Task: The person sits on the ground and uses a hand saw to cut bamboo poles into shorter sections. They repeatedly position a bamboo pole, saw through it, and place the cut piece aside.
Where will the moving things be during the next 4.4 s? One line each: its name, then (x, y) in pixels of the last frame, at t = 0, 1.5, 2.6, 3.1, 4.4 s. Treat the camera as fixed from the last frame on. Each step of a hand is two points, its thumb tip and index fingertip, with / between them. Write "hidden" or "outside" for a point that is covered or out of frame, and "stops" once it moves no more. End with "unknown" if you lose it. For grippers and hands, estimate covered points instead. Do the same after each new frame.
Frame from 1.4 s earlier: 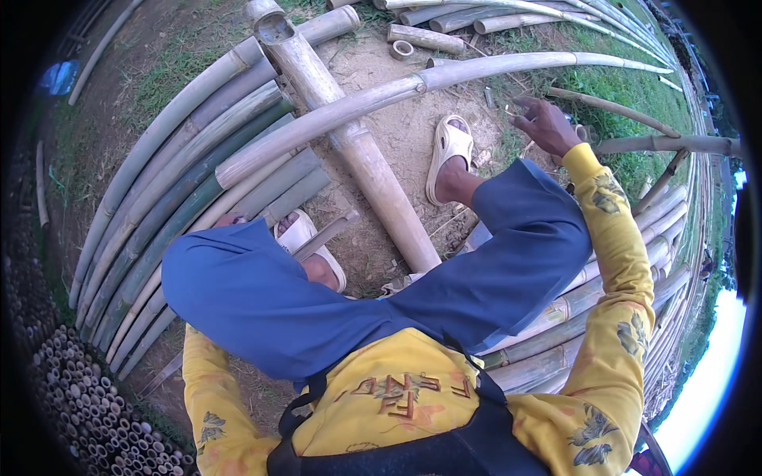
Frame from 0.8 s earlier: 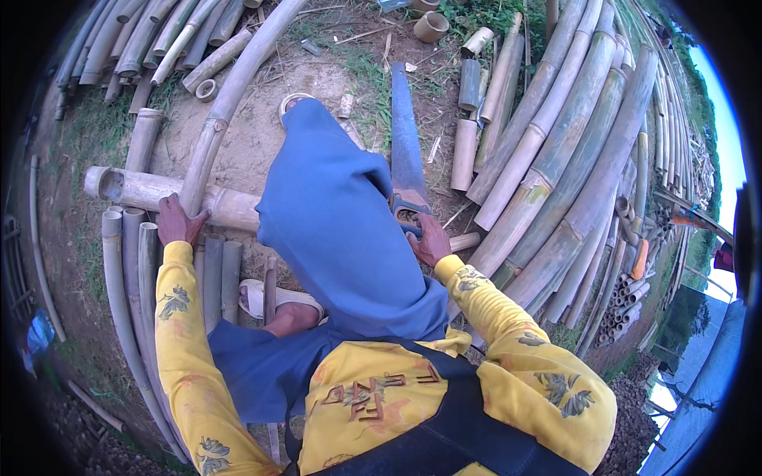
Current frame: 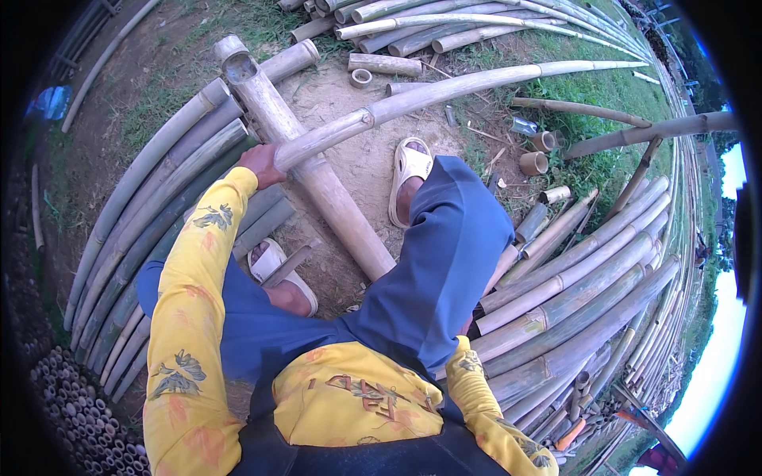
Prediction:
hand saw with dark handle: hidden (360, 174) (373, 196) (368, 186) (330, 120)
long pale bamboo pole: (441, 90) (387, 103) (383, 103) (441, 80) (444, 79)
left hand: (282, 175)/(279, 153) (268, 183)/(255, 166) (267, 188)/(254, 168) (273, 184)/(259, 165) (273, 180)/(258, 161)
right hand: (459, 297)/(465, 295) (392, 247)/(395, 234) (412, 283)/(411, 268) (403, 266)/(406, 254) (363, 193)/(368, 191)

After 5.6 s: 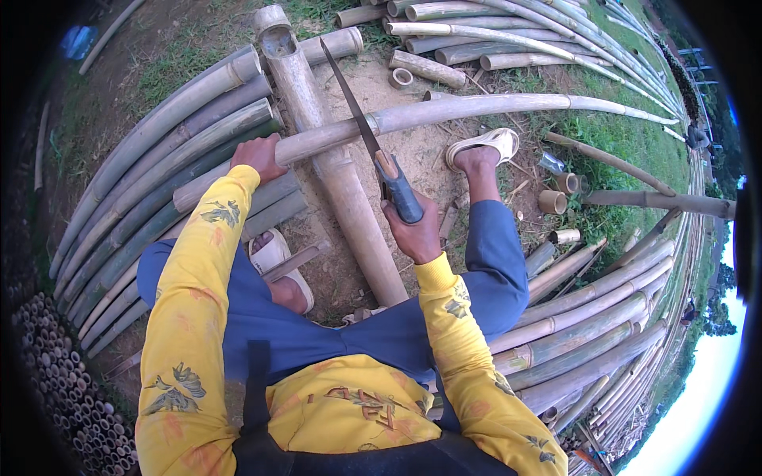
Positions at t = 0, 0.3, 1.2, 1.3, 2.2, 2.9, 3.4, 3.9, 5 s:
hand saw with dark handle: (370, 139) (369, 140) (372, 146) (385, 186) (380, 156) (371, 145) (375, 153) (377, 171) (388, 193)
long pale bamboo pole: (452, 107) (452, 109) (434, 113) (434, 111) (440, 111) (437, 113) (441, 112) (431, 126) (429, 114)
left hand: (282, 168)/(273, 146) (281, 168)/(274, 147) (285, 169)/(276, 146) (282, 167)/(273, 144) (285, 167)/(277, 143) (282, 166)/(274, 140) (282, 165)/(275, 141) (286, 188)/(278, 165) (281, 163)/(271, 141)
right hand: (386, 203)/(390, 201) (380, 207)/(385, 204) (387, 217)/(392, 216) (401, 264)/(407, 254) (399, 223)/(404, 223) (384, 214)/(389, 210) (392, 213)/(396, 208) (399, 236)/(404, 226) (409, 264)/(414, 252)

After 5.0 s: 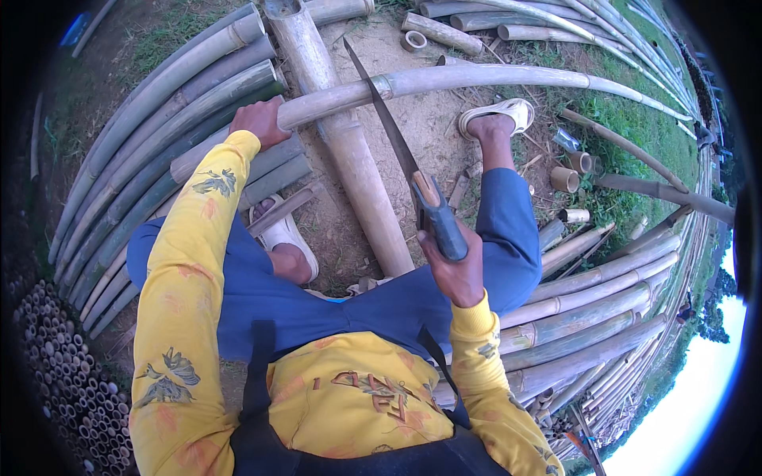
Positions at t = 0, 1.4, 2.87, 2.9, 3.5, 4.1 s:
hand saw with dark handle: (404, 157) (390, 114) (390, 125) (381, 111) (403, 156) (550, 256)
long pale bamboo pole: (452, 76) (478, 82) (493, 86) (494, 82) (535, 65) (535, 65)
short pale bamboo section: hidden hidden hidden hidden (313, 101) (301, 71)
right hand: (422, 235)/(428, 222) (406, 181)/(413, 177) (409, 199)/(414, 193) (398, 174)/(403, 171) (432, 233)/(438, 227) (526, 339)/(532, 334)

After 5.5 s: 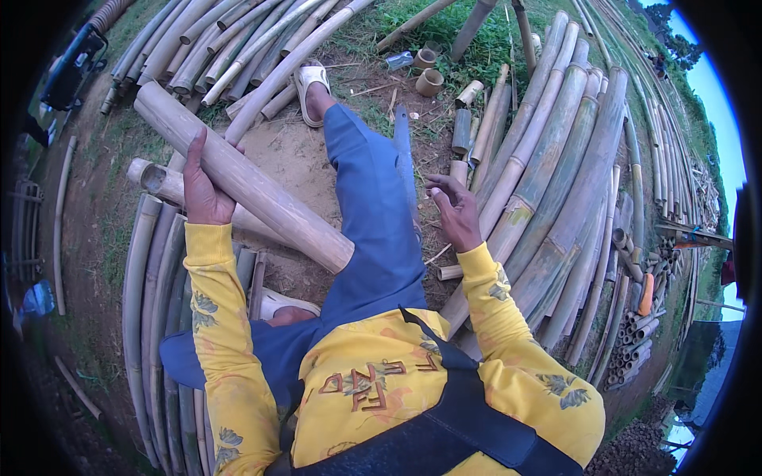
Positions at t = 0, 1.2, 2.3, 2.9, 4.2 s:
long pale bamboo pole: (292, 62) (292, 62) (237, 59) (221, 168) (219, 172)
short pale bamboo section: (244, 178) (451, 188) stops
left hand: (201, 131)/(219, 135) (258, 168)/(242, 152) (179, 221)/(165, 209) (166, 385)/(149, 376) (154, 351)/(156, 352)
right hand: (430, 191)/(429, 176) (474, 146)/(496, 150) (371, 180)/(366, 164) (380, 203)/(377, 193) (361, 229)/(360, 218)

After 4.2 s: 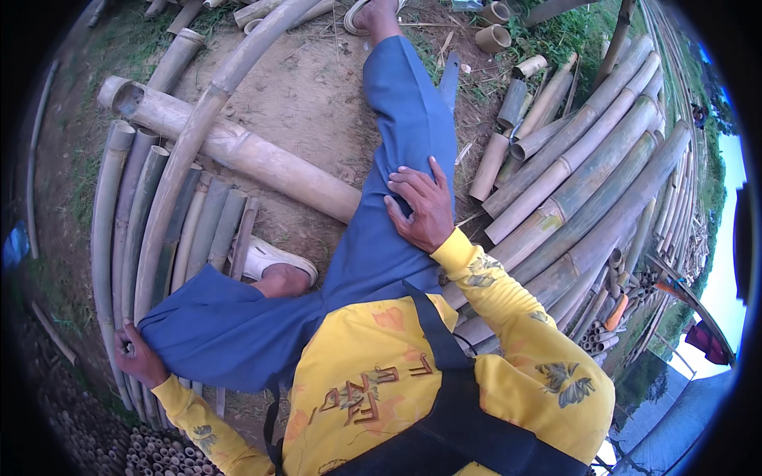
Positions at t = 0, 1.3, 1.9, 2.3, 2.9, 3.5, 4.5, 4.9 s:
long pale bamboo pole: (212, 105) outside (255, 7) (220, 59) (259, 75) (212, 139) (167, 203) (234, 73)
left hand: (128, 322)/(130, 322) (229, 120)/(202, 108) (185, 186)/(163, 170) (148, 316)/(128, 309) (174, 301)/(158, 290) (223, 338)/(219, 341) (201, 208)/(167, 189) (231, 176)/(204, 160)
right hand: (390, 199)/(392, 186) (407, 148)/(418, 140) (419, 146)/(435, 131) (411, 140)/(427, 129) (435, 146)/(450, 138) (302, 179)/(306, 172) (254, 250)/(250, 232) (256, 234)/(249, 227)

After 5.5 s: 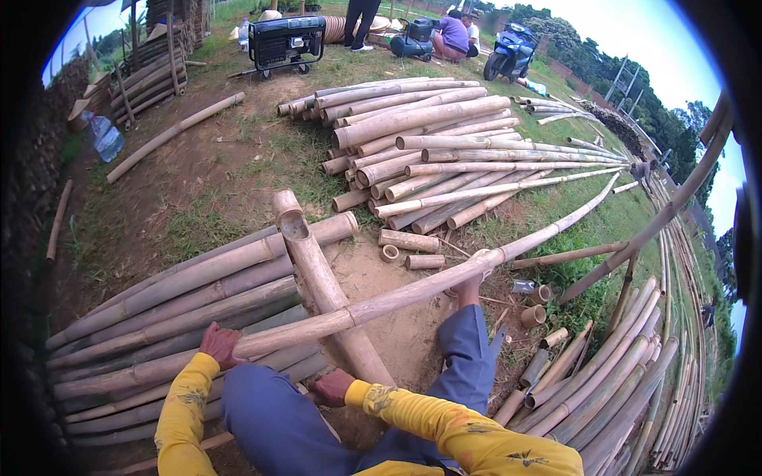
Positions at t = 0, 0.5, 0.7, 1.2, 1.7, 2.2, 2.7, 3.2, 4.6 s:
long pale bamboo pole: (393, 301) (215, 395) stops
thin bamboo measuring stick: (214, 441) (214, 441) (189, 437) (177, 380) (171, 368) (189, 359) (200, 361) (189, 361) (197, 361)
left hand: (246, 363)/(235, 338) (168, 395)/(137, 402) (174, 431)/(178, 450) (164, 373)/(160, 383) (153, 359)/(155, 361) (160, 357)/(155, 366) (286, 365)/(271, 329) (286, 358)/(274, 336) (286, 356)/(277, 338)
right hand: (312, 400)/(317, 389) (322, 390)/(321, 383) (328, 389)/(327, 381) (333, 355)/(326, 338) (327, 332)/(316, 314) (323, 326)/(314, 310) (319, 336)/(311, 320) (320, 335)/(314, 319) (330, 333)/(320, 309)

